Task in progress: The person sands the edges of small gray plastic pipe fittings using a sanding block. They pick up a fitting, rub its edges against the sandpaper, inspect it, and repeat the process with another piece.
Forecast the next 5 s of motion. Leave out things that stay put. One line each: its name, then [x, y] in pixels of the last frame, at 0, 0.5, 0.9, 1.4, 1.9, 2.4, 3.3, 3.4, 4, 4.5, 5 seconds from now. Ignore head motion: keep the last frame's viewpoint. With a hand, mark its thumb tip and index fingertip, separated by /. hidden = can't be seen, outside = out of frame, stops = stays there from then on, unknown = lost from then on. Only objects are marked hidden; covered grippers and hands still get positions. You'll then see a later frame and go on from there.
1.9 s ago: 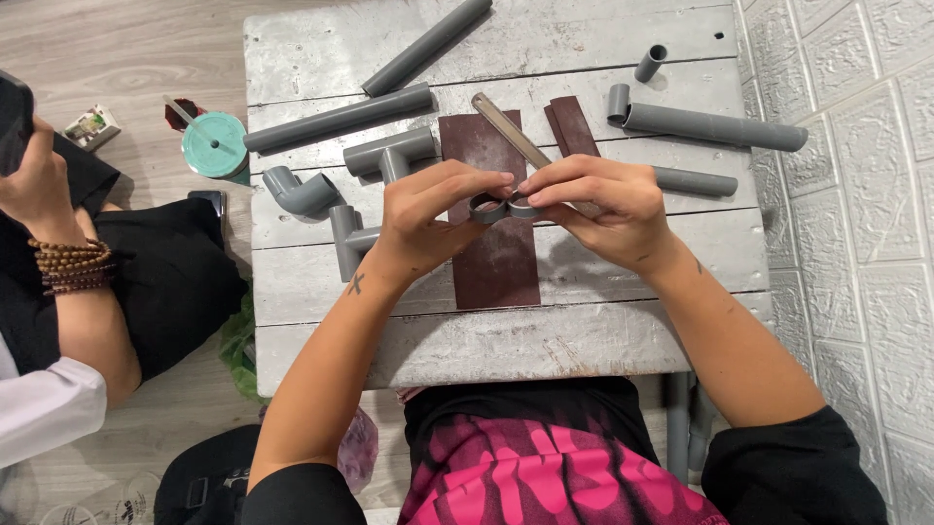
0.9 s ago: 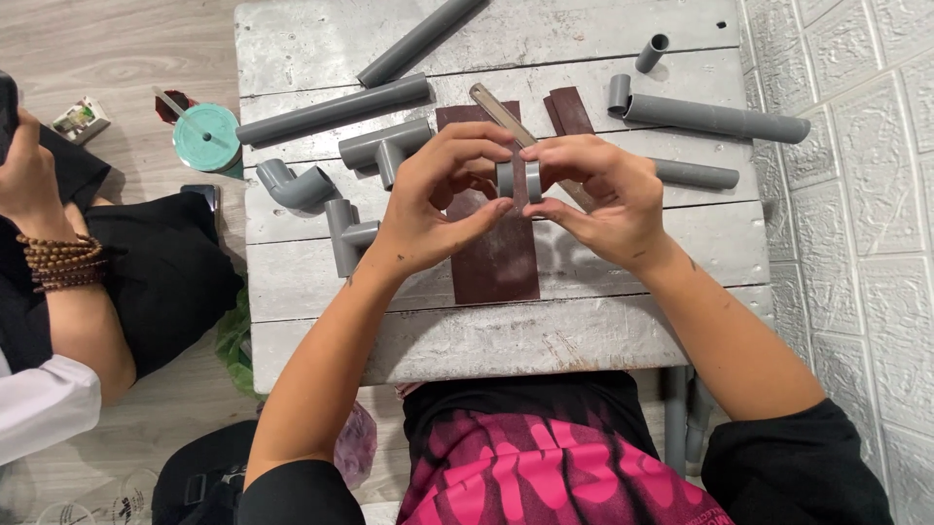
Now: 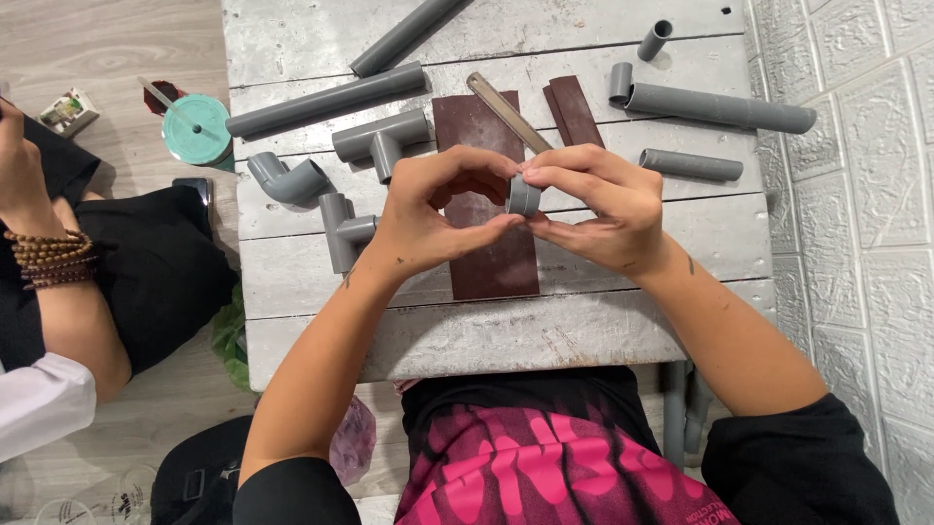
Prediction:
small gray plastic pipe ring: [517, 195] [504, 191] [484, 172] [492, 161] [509, 178] [498, 191] [518, 207] [518, 207] [519, 200] [519, 207] [516, 234]
small gray plastic pipe ring: [531, 198] [525, 201] [542, 175] [538, 167] [544, 173] [539, 194] [537, 206] [540, 207] [532, 200] [534, 207] [531, 233]
left hand: [520, 215]/[512, 170] [511, 211]/[507, 165] [483, 171]/[521, 149] [500, 184]/[477, 137] [521, 194]/[521, 151] [518, 200]/[519, 163] [530, 234]/[516, 179] [529, 233]/[519, 178] [532, 229]/[518, 166] [533, 242]/[521, 182] [507, 248]/[537, 162]
right hand: [512, 195]/[522, 175] [515, 202]/[526, 179] [528, 197]/[547, 167] [529, 187]/[529, 128] [557, 160]/[541, 147] [536, 215]/[548, 178] [505, 221]/[532, 191] [508, 218]/[528, 189] [520, 198]/[531, 180] [519, 209]/[532, 189] [511, 241]/[528, 212]

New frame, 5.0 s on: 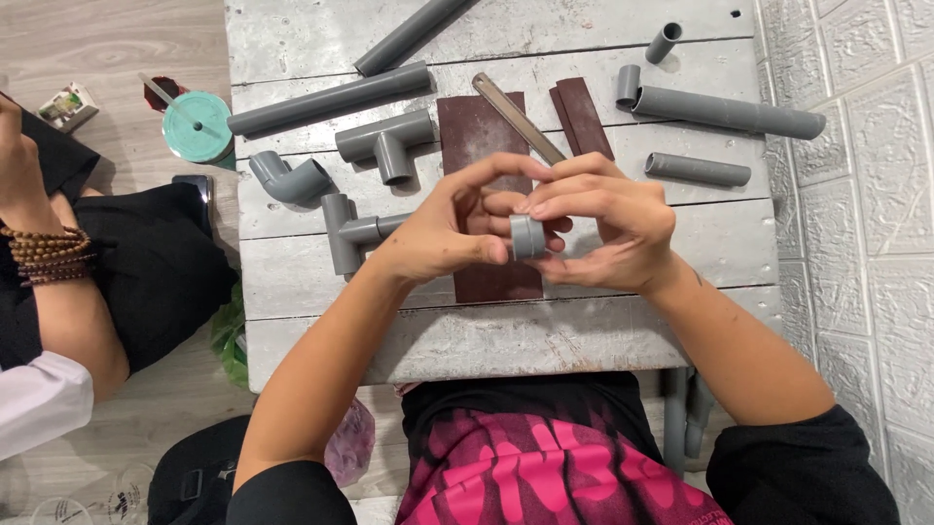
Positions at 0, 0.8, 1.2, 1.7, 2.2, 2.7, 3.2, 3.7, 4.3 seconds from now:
small gray plastic pipe ring: [520, 236] [480, 167] hidden hidden hidden hidden hidden hidden hidden
small gray plastic pipe ring: [536, 236] [529, 203] [523, 202] [515, 209] [514, 201] [517, 194] [509, 163] [505, 161] [498, 158]
folded dark red sandpaper: [579, 115] [579, 115] [579, 115] [579, 115] [579, 115] [559, 109] [527, 141] [519, 172] [511, 173]
left hand: [511, 251]/[541, 163] [487, 183]/[493, 142] [505, 199]/[516, 151] [524, 231]/[527, 177] [511, 237]/[507, 194] [523, 226]/[518, 170] [513, 183]/[505, 132] [505, 180]/[495, 133] [500, 177]/[488, 129]
right hand: [515, 244]/[533, 214] [514, 208]/[529, 178] [512, 208]/[523, 181] [518, 210]/[518, 192] [581, 119]/[572, 99] [573, 138]/[565, 91] [543, 178]/[537, 96] [512, 219]/[516, 129] [514, 210]/[502, 128]

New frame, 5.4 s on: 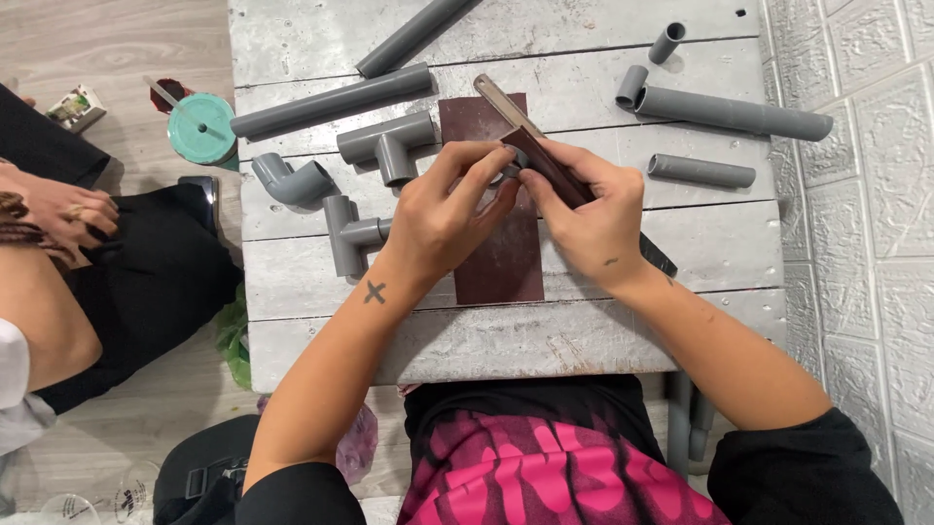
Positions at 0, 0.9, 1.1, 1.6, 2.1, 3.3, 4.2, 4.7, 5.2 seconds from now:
small gray plastic pipe ring: [512, 163] [498, 161] [498, 157] [504, 154] [509, 179] [498, 143] [508, 156] [512, 165] [471, 123]
folded dark red sandpaper: [549, 166] [581, 153] [577, 158] [526, 181] [524, 163] [516, 172] [514, 155] [510, 144] [502, 130]
left hand: [513, 166]/[512, 147] [496, 163]/[500, 137] [503, 165]/[494, 126] [508, 182]/[500, 138] [502, 192]/[502, 144] [502, 162]/[486, 119] [510, 167]/[493, 126] [513, 172]/[496, 132] [478, 157]/[464, 94]
right hand: [524, 174]/[526, 142] [556, 155]/[555, 125] [571, 157]/[558, 98] [525, 192]/[512, 128] [530, 193]/[527, 106] [515, 206]/[510, 130] [522, 211]/[513, 120] [519, 198]/[512, 117] [528, 171]/[516, 63]

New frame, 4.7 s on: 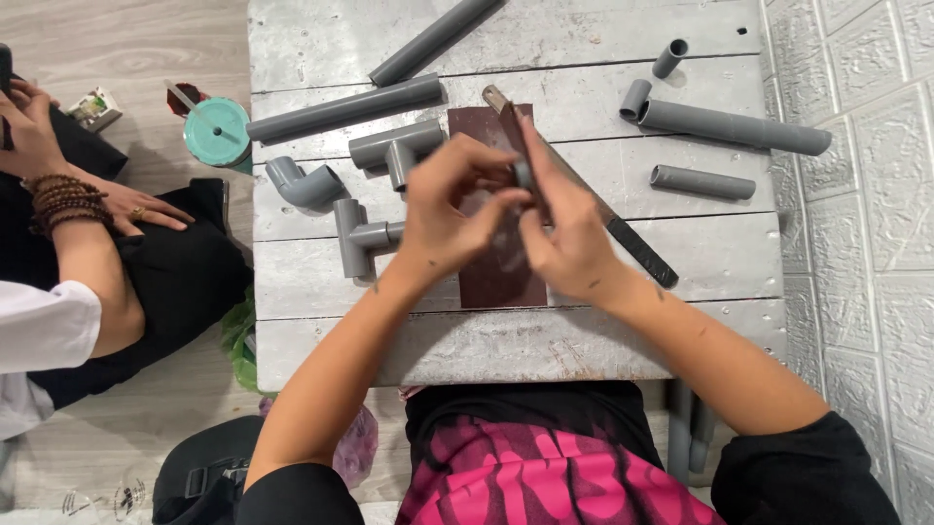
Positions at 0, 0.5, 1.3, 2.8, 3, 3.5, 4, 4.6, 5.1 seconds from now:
small gray plastic pipe ring: [522, 175] [485, 135] [503, 151] [492, 138] [503, 146] [499, 142] [493, 134] [498, 143] [493, 147]
folded dark red sandpaper: [522, 153] [515, 139] [515, 158] [507, 161] [515, 160] [512, 159] [515, 154] [541, 136] [522, 150]
left hand: [523, 181]/[509, 144] [491, 166]/[479, 108] [512, 168]/[497, 128] [499, 158]/[496, 121] [504, 161]/[496, 121] [504, 160]/[492, 116] [499, 152]/[482, 97] [501, 165]/[489, 107] [500, 173]/[489, 105]
right hand: [528, 206]/[524, 129] [538, 181]/[529, 79] [510, 182]/[504, 111] [522, 181]/[502, 116] [521, 186]/[505, 115] [521, 185]/[510, 107] [520, 188]/[523, 105] [543, 167]/[553, 84] [535, 180]/[533, 109]

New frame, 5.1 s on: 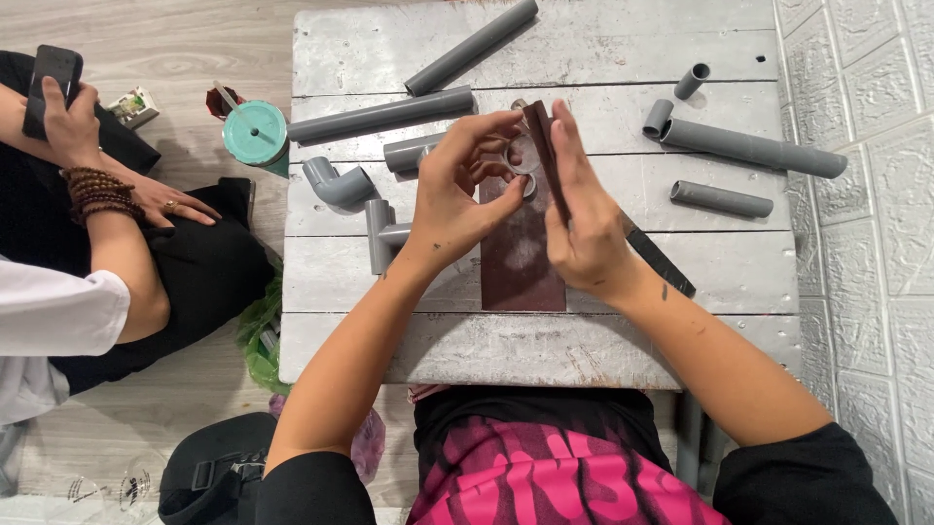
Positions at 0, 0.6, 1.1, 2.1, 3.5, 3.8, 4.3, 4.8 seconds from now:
small gray plastic pipe ring: [520, 155] [524, 147] [532, 154] [530, 161] [528, 155] [539, 157] [543, 161] [559, 147]
folded dark red sandpaper: [547, 159] [556, 158] [547, 158] [535, 156] [504, 141] [512, 156] [540, 143] [547, 145]
left hand: [524, 181]/[519, 115] [525, 165]/[518, 124] [535, 166]/[527, 122] [531, 172]/[527, 136] [525, 157]/[522, 105] [535, 169]/[538, 123] [533, 185]/[541, 116] [536, 210]/[547, 124]
right hand: [556, 189]/[561, 120] [555, 189]/[562, 110] [540, 196]/[544, 119] [542, 200]/[535, 132] [523, 179]/[536, 137] [537, 172]/[539, 145] [535, 166]/[551, 136] [541, 160]/[564, 130]

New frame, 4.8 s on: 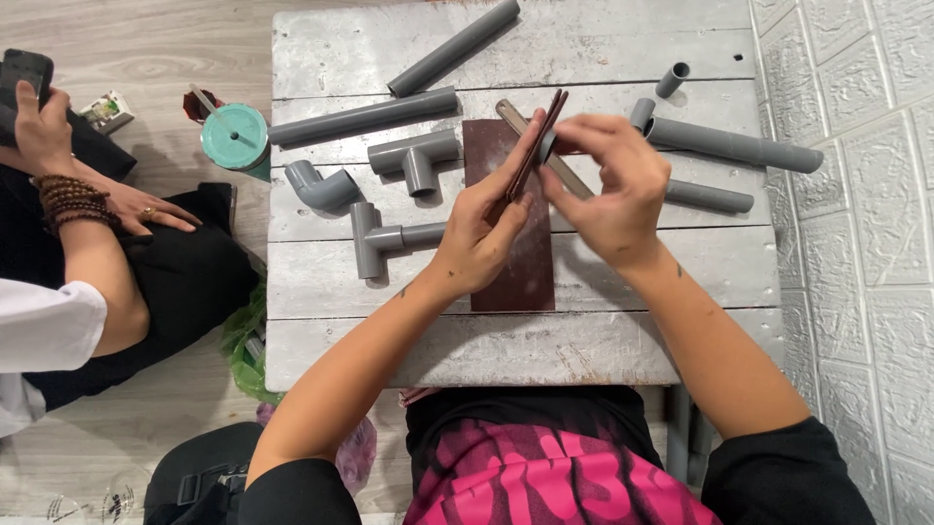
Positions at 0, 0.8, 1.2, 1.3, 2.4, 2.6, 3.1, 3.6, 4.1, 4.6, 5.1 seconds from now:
small gray plastic pipe ring: [547, 147] [532, 164] [579, 131] [569, 139] [542, 144] [540, 152] [556, 135] [562, 144] [571, 128] [546, 144] [521, 160]
folded dark red sandpaper: [536, 146] [529, 145] [514, 138] [517, 143] [529, 145] [532, 148] [535, 152] [516, 153] [522, 143] stops
left hand: [526, 210]/[535, 125] [511, 209]/[529, 126] [489, 176]/[489, 98] [491, 172]/[493, 98] [526, 192]/[534, 117] [527, 201]/[536, 121] [526, 204]/[539, 126] [508, 183]/[521, 141] [512, 178]/[518, 161] [518, 181]/[524, 173] [514, 195]/[528, 173]
right hand: [530, 160]/[552, 130] [524, 163]/[540, 137] [572, 158]/[589, 116] [559, 161]/[580, 125] [532, 151]/[552, 126] [529, 161]/[547, 136] [540, 149]/[557, 119] [547, 159]/[556, 126] [556, 143]/[573, 102] [540, 149]/[545, 126] [520, 164]/[524, 141]

